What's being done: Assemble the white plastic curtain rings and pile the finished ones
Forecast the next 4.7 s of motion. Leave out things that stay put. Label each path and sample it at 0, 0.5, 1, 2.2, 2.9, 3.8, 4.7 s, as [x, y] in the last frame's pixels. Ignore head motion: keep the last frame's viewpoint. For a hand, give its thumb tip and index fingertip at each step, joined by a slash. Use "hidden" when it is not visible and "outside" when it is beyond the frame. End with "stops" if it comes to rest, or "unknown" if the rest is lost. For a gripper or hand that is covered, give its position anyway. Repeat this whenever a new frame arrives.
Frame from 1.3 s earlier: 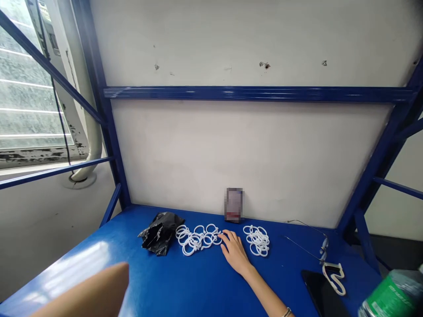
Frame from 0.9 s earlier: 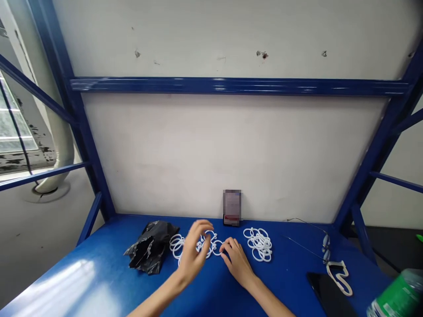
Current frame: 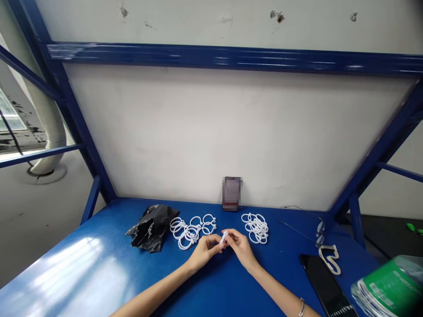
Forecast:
white plastic curtain ring: [223, 239] [225, 237] [223, 243] [225, 249] [224, 252] [223, 249] [225, 245]
left hand: [225, 243]/[227, 247] [227, 237]/[226, 248] [223, 238]/[223, 240] [230, 249]/[228, 244] [228, 247]/[227, 248] stops
right hand: [226, 235]/[222, 233] [227, 236]/[223, 234] [227, 239]/[223, 238] [227, 241]/[227, 242] [226, 242]/[230, 246] [227, 243]/[225, 243] [228, 242]/[227, 246]

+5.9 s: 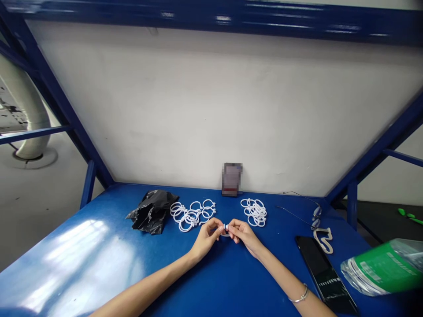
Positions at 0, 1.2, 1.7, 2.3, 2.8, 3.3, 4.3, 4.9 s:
white plastic curtain ring: [225, 231] [225, 236] [225, 239] [225, 240] [226, 239] [223, 233] [226, 226] [226, 227]
left hand: [224, 226]/[223, 229] [227, 234]/[222, 245] [226, 237]/[223, 243] [225, 241]/[223, 243] [225, 239]/[224, 241] [226, 232]/[225, 232] [225, 229]/[225, 232] [222, 232]/[223, 232]
right hand: [228, 225]/[228, 232] [226, 233]/[228, 236] [226, 238]/[226, 243] [225, 241]/[227, 247] [225, 240]/[228, 245] [225, 232]/[226, 238] [226, 229]/[223, 229] [226, 230]/[224, 231]

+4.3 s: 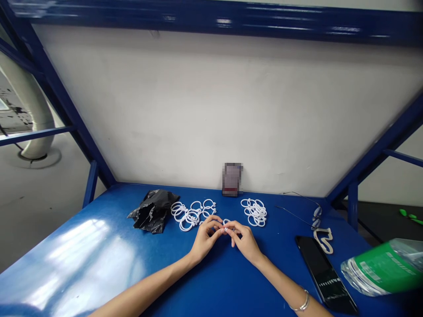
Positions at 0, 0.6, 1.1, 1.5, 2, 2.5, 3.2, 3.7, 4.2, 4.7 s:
white plastic curtain ring: [226, 225] [226, 227] [223, 229] [225, 228] [225, 232] [226, 233] [256, 211] [262, 209] hidden hidden
white plastic curtain ring: hidden hidden hidden hidden hidden hidden [208, 214] [212, 218] [219, 234] [220, 237]
left hand: [225, 228]/[225, 232] [222, 231]/[223, 231] [222, 230]/[223, 230] [223, 230]/[225, 229] [223, 233]/[225, 235] [222, 233]/[224, 238] [213, 220]/[218, 213] [211, 220]/[216, 218] [219, 225]/[225, 226] [222, 226]/[228, 231]
right hand: [227, 229]/[224, 229] [226, 229]/[224, 230] [228, 230]/[223, 229] [229, 230]/[225, 229] [230, 231]/[226, 235] [231, 231]/[228, 238] [250, 208]/[248, 208] [261, 204]/[260, 206] [236, 222]/[233, 223] [218, 245]/[219, 246]

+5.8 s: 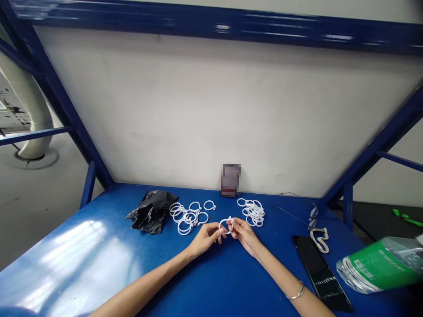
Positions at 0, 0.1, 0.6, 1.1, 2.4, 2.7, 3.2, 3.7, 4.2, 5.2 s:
right hand: [232, 220]/[226, 224] [231, 221]/[228, 227] [231, 223]/[229, 229] [229, 226]/[228, 231] [230, 225]/[231, 229] [230, 224]/[231, 229] [230, 224]/[231, 230] [230, 224]/[230, 230] [227, 229]/[228, 234] [223, 231]/[220, 229]

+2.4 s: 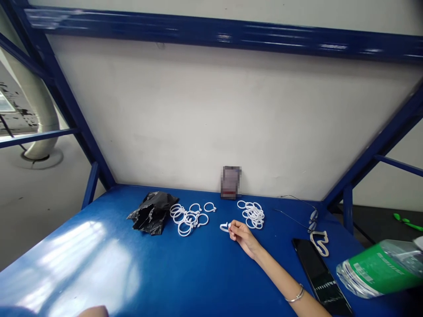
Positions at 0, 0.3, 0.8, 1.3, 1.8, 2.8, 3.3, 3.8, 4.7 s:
right hand: [230, 226]/[231, 231] [230, 226]/[231, 231] [229, 226]/[231, 232] [229, 226]/[230, 232] [227, 231]/[227, 236] [222, 232]/[220, 231] [224, 230]/[224, 230] [225, 232]/[224, 234] [226, 235]/[223, 237]

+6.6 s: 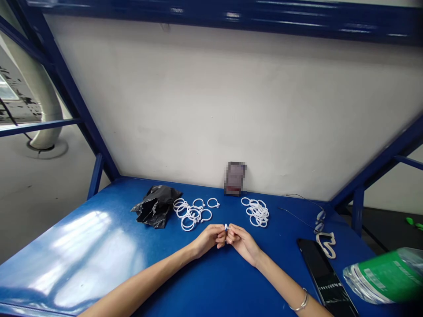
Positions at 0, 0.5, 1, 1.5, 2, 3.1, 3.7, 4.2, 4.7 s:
left hand: [227, 227]/[219, 236] [227, 226]/[219, 237] [227, 228]/[222, 243] [227, 233]/[223, 246] [227, 232]/[224, 240] [227, 230]/[228, 231] [223, 229]/[227, 228] stops
right hand: [231, 226]/[234, 235] [231, 224]/[238, 236] [231, 227]/[235, 239] [229, 233]/[233, 244] [229, 232]/[230, 244] [229, 229]/[228, 234] [230, 232]/[226, 225] [228, 231]/[225, 219] [229, 231]/[230, 228]

